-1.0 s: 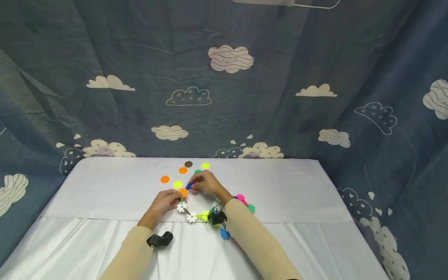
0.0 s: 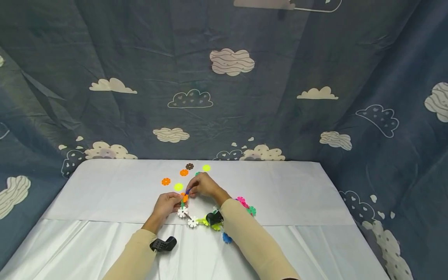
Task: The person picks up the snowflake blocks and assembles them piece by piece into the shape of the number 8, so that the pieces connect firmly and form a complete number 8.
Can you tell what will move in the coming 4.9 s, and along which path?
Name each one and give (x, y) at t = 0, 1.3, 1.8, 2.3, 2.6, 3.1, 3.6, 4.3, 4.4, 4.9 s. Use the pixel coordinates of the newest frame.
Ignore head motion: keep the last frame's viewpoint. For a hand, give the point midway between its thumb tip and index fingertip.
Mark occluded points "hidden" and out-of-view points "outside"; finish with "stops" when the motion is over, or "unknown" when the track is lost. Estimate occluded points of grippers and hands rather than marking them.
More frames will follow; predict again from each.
multicolored snowflake block assembly: (209, 220) (214, 204) (212, 204) (213, 205) (215, 207) (214, 207) (213, 206) (217, 208) stops
dark blue snowflake block: (188, 192) (178, 197) (184, 197) (184, 198) (184, 198) (184, 197) (184, 200) (186, 204) (186, 206) (184, 211)
teal green snowflake block: (197, 173) (199, 176) (198, 180) (194, 185) (189, 187) (187, 190) (185, 194) (187, 198) (187, 199) (182, 204)
left hand: (189, 196) (188, 197) (192, 196) (191, 197) (192, 197) (192, 197) (191, 198) (192, 198) (192, 199) (188, 207)
right hand: (196, 191) (208, 176) (206, 179) (201, 181) (197, 184) (195, 186) (193, 189) (193, 193) (195, 191) (213, 170)

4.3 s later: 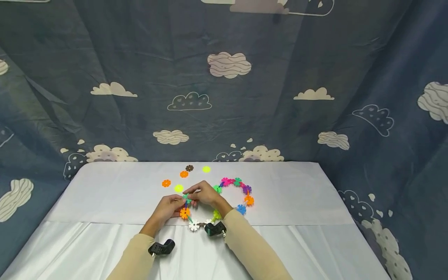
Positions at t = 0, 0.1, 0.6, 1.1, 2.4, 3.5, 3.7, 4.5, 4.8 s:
multicolored snowflake block assembly: (216, 208) (217, 208) (219, 207) (217, 206) (216, 203) (216, 203) (215, 204) (221, 199) (215, 196)
dark blue snowflake block: (186, 205) (186, 207) (184, 211) (182, 212) (185, 206) (187, 208) (186, 208) (189, 214) (190, 213)
teal green snowflake block: (187, 199) (187, 200) (182, 205) (179, 206) (186, 198) (188, 201) (188, 201) (185, 210) (184, 210)
neon yellow snowflake block: (206, 169) (206, 169) (206, 169) (206, 172) (197, 188) (192, 196) (191, 196) (188, 204) (184, 202)
left hand: (192, 199) (192, 200) (188, 207) (186, 208) (191, 198) stops
right hand: (193, 194) (195, 191) (212, 171) (211, 173) (203, 186) (200, 195) (198, 196) (206, 183) (194, 184)

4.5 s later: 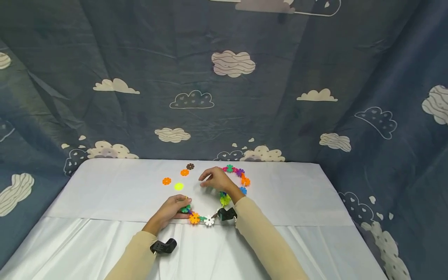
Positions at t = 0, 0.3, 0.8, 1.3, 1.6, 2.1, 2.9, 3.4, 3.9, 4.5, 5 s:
multicolored snowflake block assembly: (221, 198) (216, 195) (211, 195) (213, 196) (213, 196) (213, 196) (212, 196) (213, 198) stops
dark blue snowflake block: (190, 213) (190, 212) (190, 213) (190, 212) (190, 213) (191, 213) (191, 215) (191, 218) (192, 222) stops
neon yellow snowflake block: (178, 187) (178, 187) (179, 189) (187, 192) (191, 193) (195, 190) (192, 194) (192, 198) stops
right hand: (207, 182) (195, 182) (189, 189) (196, 189) (200, 191) (201, 186) (198, 190) (197, 191) (198, 175) (192, 174) (192, 179)

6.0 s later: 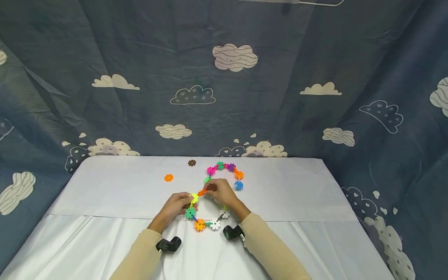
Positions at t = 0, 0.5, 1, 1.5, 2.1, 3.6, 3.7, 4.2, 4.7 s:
orange snowflake block: (202, 193) (201, 193) (199, 194) (194, 195) stops
brown snowflake block: (192, 163) (192, 163) (192, 163) (192, 163) (190, 164) (201, 179) (204, 184) (200, 190) (197, 193)
right hand: (211, 191) (210, 192) (207, 192) (202, 192) (197, 167) (208, 175) (211, 179) (209, 186) (205, 188)

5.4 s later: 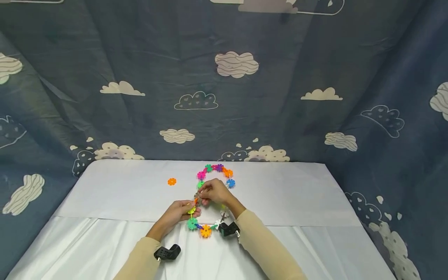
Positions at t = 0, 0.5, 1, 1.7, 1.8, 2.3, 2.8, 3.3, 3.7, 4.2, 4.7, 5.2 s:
orange snowflake block: (171, 181) (171, 181) (172, 182) (182, 183) (183, 180) (206, 181) (208, 193) (205, 196) stops
right hand: (205, 193) (190, 180) (180, 183) (190, 181) (190, 178) (213, 181) (216, 192) (214, 195) (213, 195) (212, 197) (212, 196) (219, 194)

